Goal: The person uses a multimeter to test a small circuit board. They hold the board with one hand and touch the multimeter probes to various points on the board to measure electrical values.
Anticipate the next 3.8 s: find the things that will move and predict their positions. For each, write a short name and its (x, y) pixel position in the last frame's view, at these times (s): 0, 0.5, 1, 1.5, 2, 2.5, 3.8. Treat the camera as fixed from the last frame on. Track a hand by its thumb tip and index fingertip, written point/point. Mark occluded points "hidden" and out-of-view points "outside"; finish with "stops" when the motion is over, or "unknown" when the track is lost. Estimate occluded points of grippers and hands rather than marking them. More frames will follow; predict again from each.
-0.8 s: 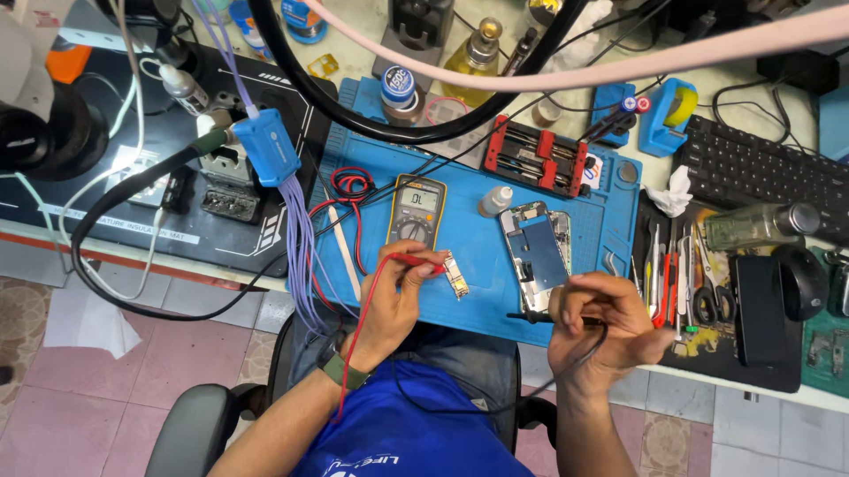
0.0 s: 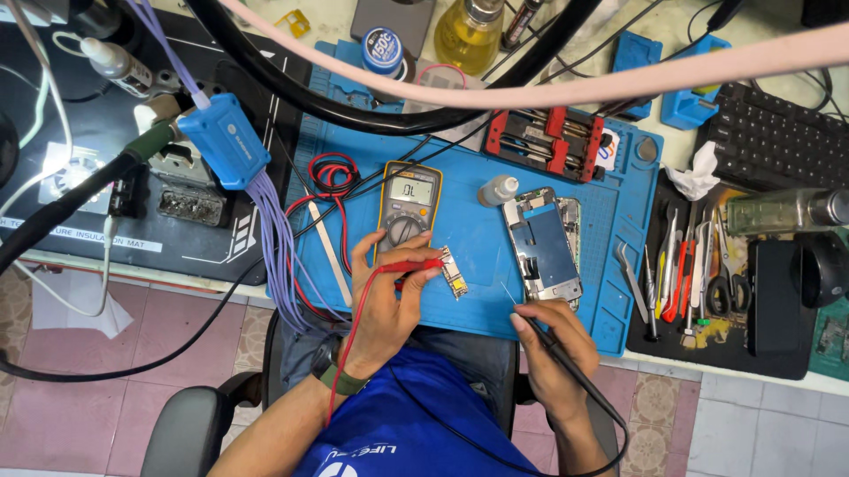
black multimeter probe: (554, 350) (540, 342) (572, 359) (644, 298) stops
black smartphone: (777, 295) (777, 295) (777, 295) (777, 295) (784, 285) (811, 306) (811, 306)
metal tweezers: (720, 244) (720, 244) (720, 244) (720, 244) (720, 244) (732, 250) (637, 332)
right hand: (514, 320)/(519, 308) (495, 300)/(506, 304) (550, 302)/(563, 310) (748, 287)/(776, 257) (745, 300)/(817, 280) (695, 281)/(726, 260) (590, 347)/(591, 319)

